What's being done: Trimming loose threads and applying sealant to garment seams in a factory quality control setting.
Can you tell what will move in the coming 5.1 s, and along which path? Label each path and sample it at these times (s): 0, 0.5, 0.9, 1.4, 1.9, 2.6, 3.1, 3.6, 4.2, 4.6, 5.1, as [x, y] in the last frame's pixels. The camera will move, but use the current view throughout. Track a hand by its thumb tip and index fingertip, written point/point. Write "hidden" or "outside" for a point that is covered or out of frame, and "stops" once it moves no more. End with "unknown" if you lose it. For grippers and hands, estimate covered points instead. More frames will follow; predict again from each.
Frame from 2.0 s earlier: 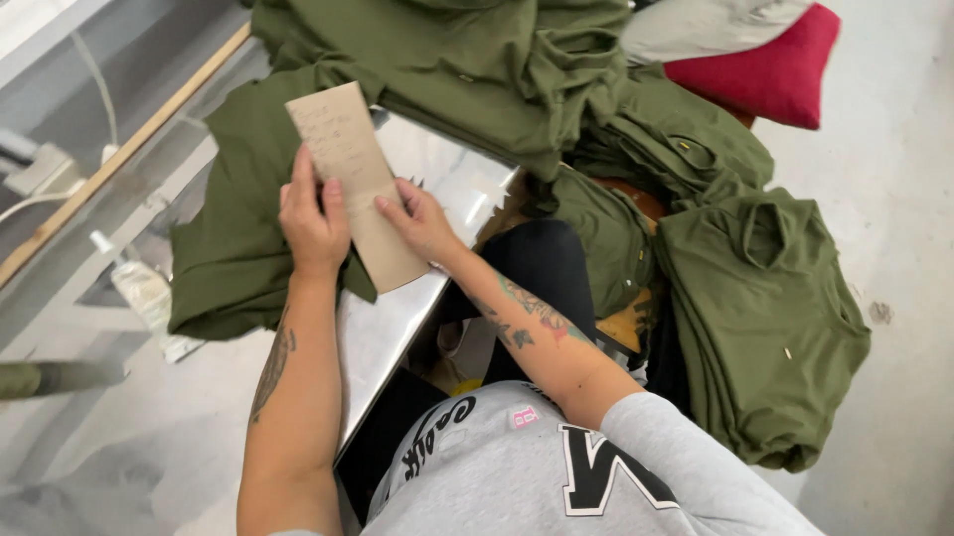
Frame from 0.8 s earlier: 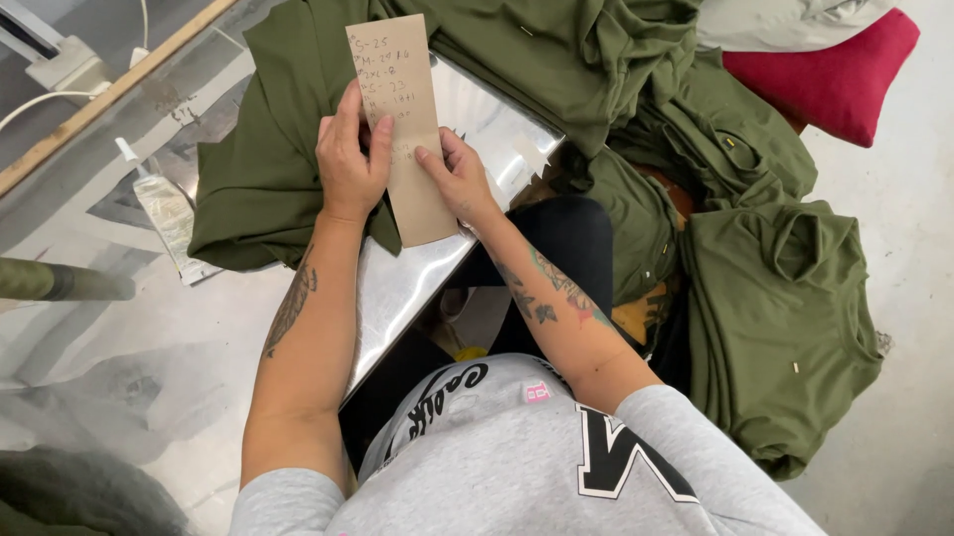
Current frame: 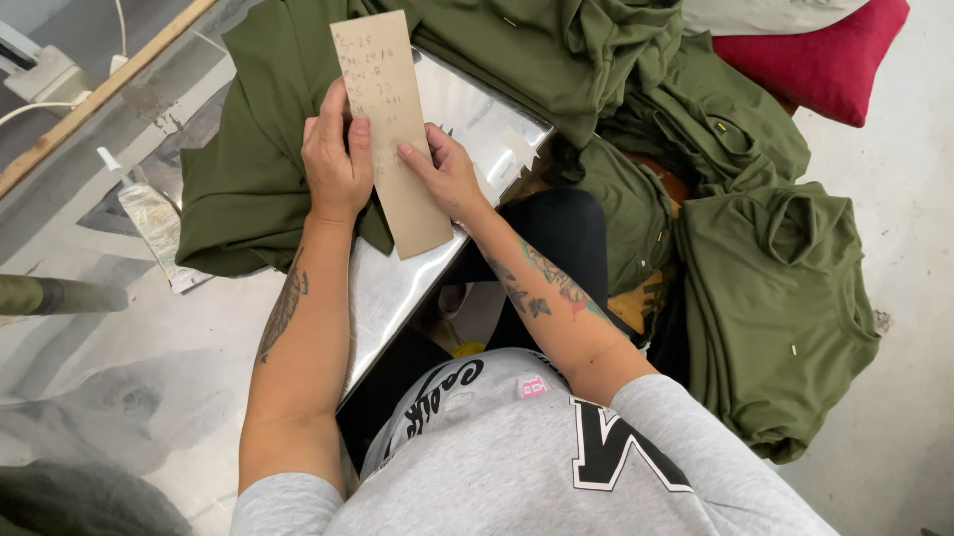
cardboard strip with handwritten notes: [391, 132] [395, 162] [367, 138] [370, 132] [384, 137] [390, 110] [400, 114] stops
left hand: [360, 119]/[345, 82] [365, 113]/[362, 103] [316, 98]/[325, 104] [369, 121]/[365, 108] [387, 123]/[378, 104] [350, 115]/[365, 118] [366, 113]/[377, 128] stops
right hand: [401, 145]/[397, 138] [397, 146]/[398, 142] [396, 155]/[396, 151] [401, 154]/[392, 152] [412, 154]/[396, 149] [416, 138]/[409, 126] [419, 127]/[409, 130] [406, 136]/[410, 133] stops

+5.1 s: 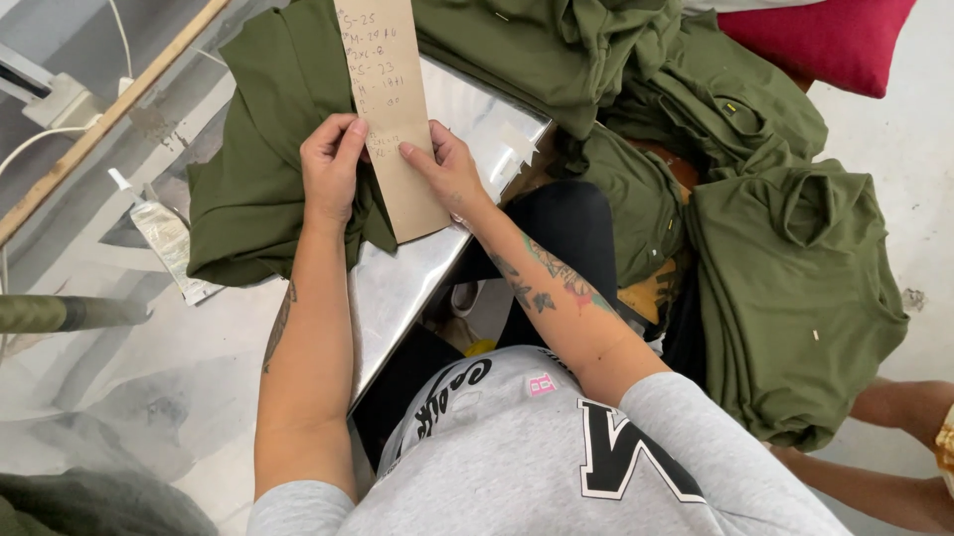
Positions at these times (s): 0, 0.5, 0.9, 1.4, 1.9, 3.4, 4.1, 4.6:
cardboard strip with handwritten notes: [391, 110] [392, 111] [393, 113] [392, 118] [390, 116] [408, 26] [602, 129] [628, 129]
left hand: [361, 120]/[371, 128] [362, 120]/[371, 128] [362, 119]/[371, 127] [362, 120]/[371, 129] [360, 120]/[368, 127] [341, 96]/[355, 102] [491, 65]/[495, 48] [544, 426]/[572, 426]
right hand: [395, 140]/[400, 138] [397, 140]/[401, 137] [397, 139]/[401, 138] [394, 138]/[400, 139] [392, 138]/[398, 137] [428, 76]/[421, 74] [596, 145]/[602, 140] [620, 134]/[627, 123]

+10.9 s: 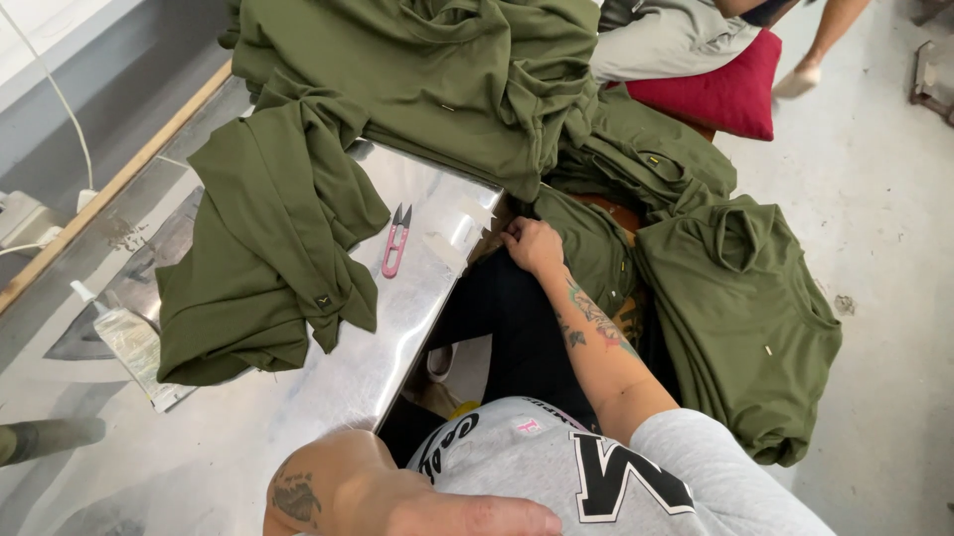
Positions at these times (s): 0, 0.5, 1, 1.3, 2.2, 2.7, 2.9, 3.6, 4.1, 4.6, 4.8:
pink thread snips: [396, 243] [396, 243] [396, 243] [396, 243] [400, 224] [286, 190] [254, 217] [276, 257] [310, 287] [280, 318] [249, 318]
olive green shirt: [271, 246] [271, 246] [271, 246] [271, 246] [271, 246] [271, 246] [271, 246] [257, 247] [266, 254] [255, 233] [259, 228]
right hand: [503, 237]/[512, 236] [504, 237]/[512, 236] [505, 237]/[513, 235] [506, 236]/[514, 235] [460, 234]/[452, 232] [349, 281]/[351, 259] [317, 325]/[328, 267] [330, 299]/[334, 294] [330, 291]/[327, 267] [325, 323]/[323, 287] [316, 341]/[315, 283]

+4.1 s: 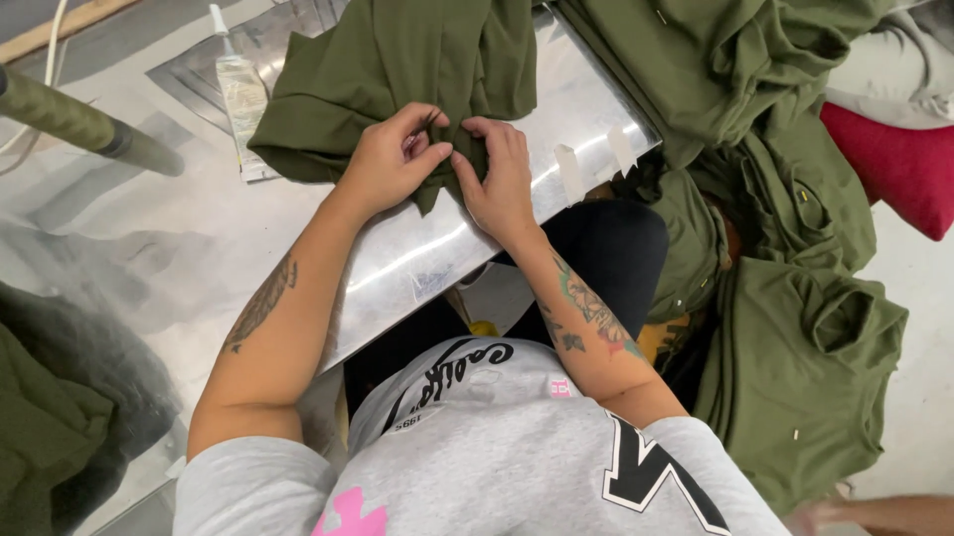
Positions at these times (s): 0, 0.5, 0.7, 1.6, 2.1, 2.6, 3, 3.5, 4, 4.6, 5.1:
pink thread snips: [419, 140] [376, 155] [349, 140] [390, 134] [409, 146] [400, 144] [395, 139] [395, 151] [377, 134] [340, 111] [346, 113]
olive green shirt: [400, 82] [398, 54] [403, 51] [392, 74] [393, 84] [388, 84] [389, 82] [395, 60] stops
left hand: [445, 149]/[446, 125] [421, 182]/[423, 152] [409, 163]/[411, 140] [441, 144]/[442, 130] [445, 141]/[452, 129] [452, 142]/[454, 136] [442, 140]/[446, 137] [456, 145]/[461, 130] [433, 133]/[439, 128] [388, 107]/[397, 107] [397, 113]/[405, 114]
right hand: [455, 153]/[464, 127] [437, 183]/[451, 145] [419, 196]/[445, 137] [464, 148]/[470, 123] [465, 146]/[470, 130] [475, 145]/[480, 141] [476, 143]/[485, 143] [475, 145]/[479, 131] [485, 142]/[491, 127] [478, 150]/[474, 138] [473, 152]/[473, 138]

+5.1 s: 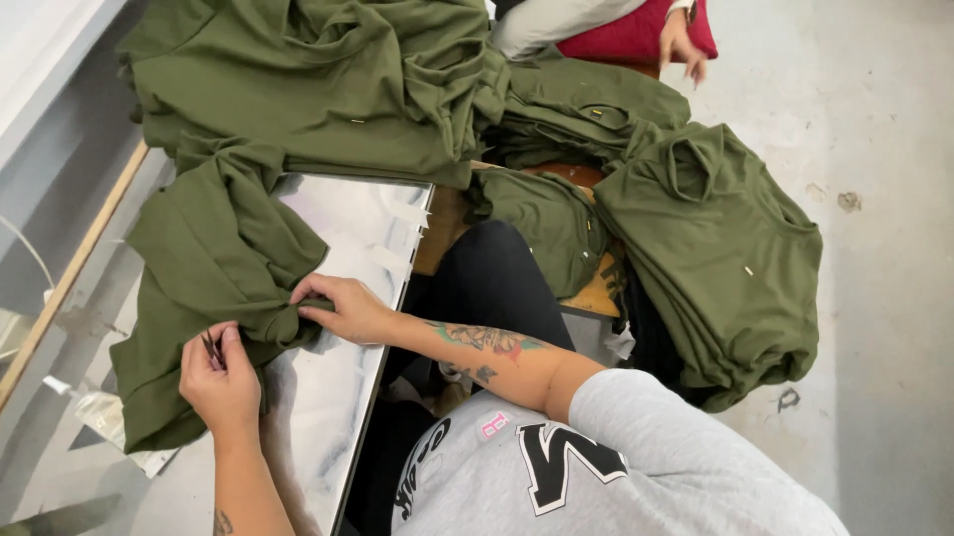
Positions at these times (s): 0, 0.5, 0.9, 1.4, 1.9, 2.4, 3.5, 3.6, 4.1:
pink thread snips: [213, 353] [221, 350] [224, 348] [231, 350] [232, 349] [232, 349] [228, 342] [229, 346] [281, 338]
olive green shirt: [218, 290] [221, 284] [219, 285] [218, 286] [216, 287] [216, 288] [212, 282] [212, 287] [204, 318]
left hand: [223, 333]/[231, 328] [232, 332]/[239, 327] [235, 330]/[240, 325] [239, 326]/[244, 324] [241, 325]/[246, 323] [241, 325]/[246, 324] [237, 324]/[240, 323] [237, 325]/[239, 324] [325, 322]/[276, 297]
right hand: [301, 310]/[292, 301] [301, 312]/[292, 303] [298, 312]/[291, 300] [295, 313]/[288, 300] [295, 312]/[287, 300] [295, 313]/[286, 299] [309, 280]/[300, 270] [312, 275]/[305, 266] [305, 311]/[288, 296]

